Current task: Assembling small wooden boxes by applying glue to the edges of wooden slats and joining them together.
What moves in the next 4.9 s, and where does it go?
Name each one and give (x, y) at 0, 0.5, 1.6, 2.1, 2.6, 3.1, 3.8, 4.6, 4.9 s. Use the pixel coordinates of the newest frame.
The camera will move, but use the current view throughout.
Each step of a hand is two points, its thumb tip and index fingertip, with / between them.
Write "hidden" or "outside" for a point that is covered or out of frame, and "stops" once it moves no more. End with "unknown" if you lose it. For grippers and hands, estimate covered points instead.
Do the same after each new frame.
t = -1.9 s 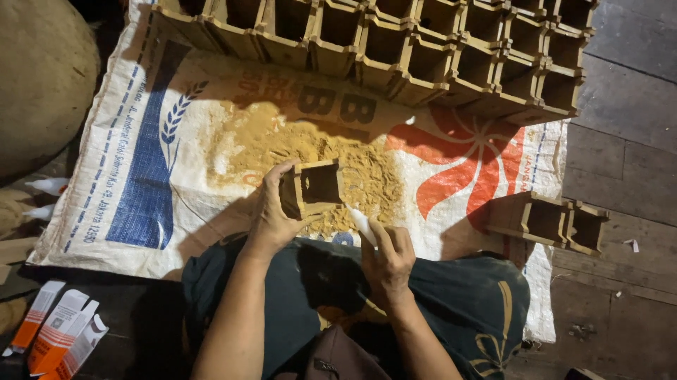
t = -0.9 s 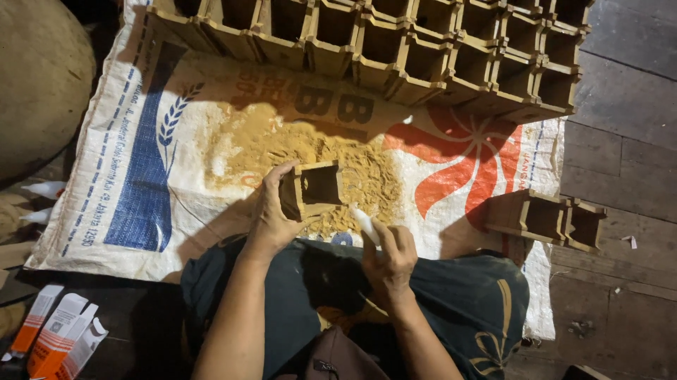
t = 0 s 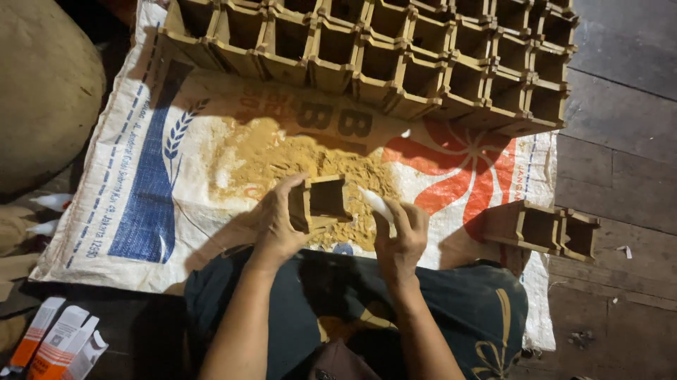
white glue bottle: (377, 204) (367, 194) (359, 197) (330, 198) (330, 195) (330, 195) (348, 222) (327, 232) (329, 233)
right hand: (378, 210)/(386, 202) (368, 200)/(375, 191) (363, 203)/(370, 196) (334, 203)/(339, 193) (337, 203)/(341, 194) (335, 202)/(338, 192) (349, 229)/(356, 215) (331, 238)/(335, 228) (331, 236)/(334, 229)

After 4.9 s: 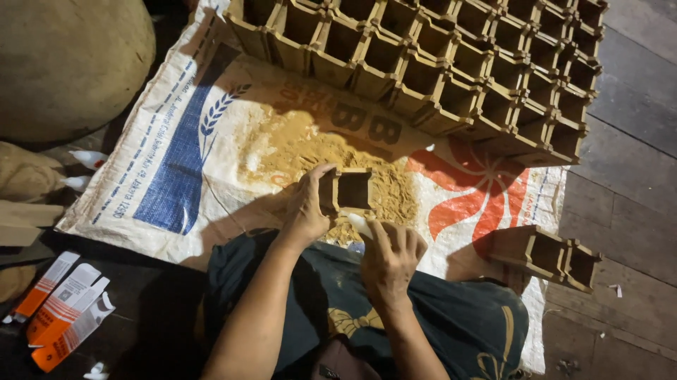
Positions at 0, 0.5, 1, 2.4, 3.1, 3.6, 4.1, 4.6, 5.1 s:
small wooden box: (348, 191) (346, 187) (312, 165) (323, 189) (398, 170) (554, 178) (548, 181) stops
white glue bottle: (360, 225) (387, 218) (446, 232) (439, 231) stops
left hand: (337, 214)/(334, 163) (339, 214)/(328, 161) (275, 158)/(269, 148) (325, 200)/(300, 153) (261, 160)/(265, 149) (274, 156)/(270, 149) (286, 157)/(277, 148) (287, 158)/(278, 150) (287, 168)/(279, 156)
right hand: (360, 228)/(366, 221) (388, 225)/(397, 219) (439, 230)/(450, 228) (343, 210)/(347, 181) (397, 200)/(404, 195) (543, 197)/(542, 197) (558, 204)/(543, 199) (554, 201)/(543, 193) (602, 303)/(628, 301)

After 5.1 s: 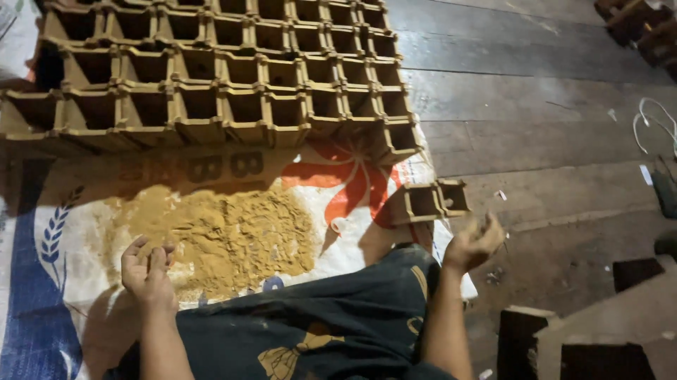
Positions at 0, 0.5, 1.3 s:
left hand: (158, 248)/(144, 241) (189, 269)/(174, 259) outside
right hand: (474, 221)/(487, 210) (402, 222)/(417, 206) (408, 219)/(413, 224)

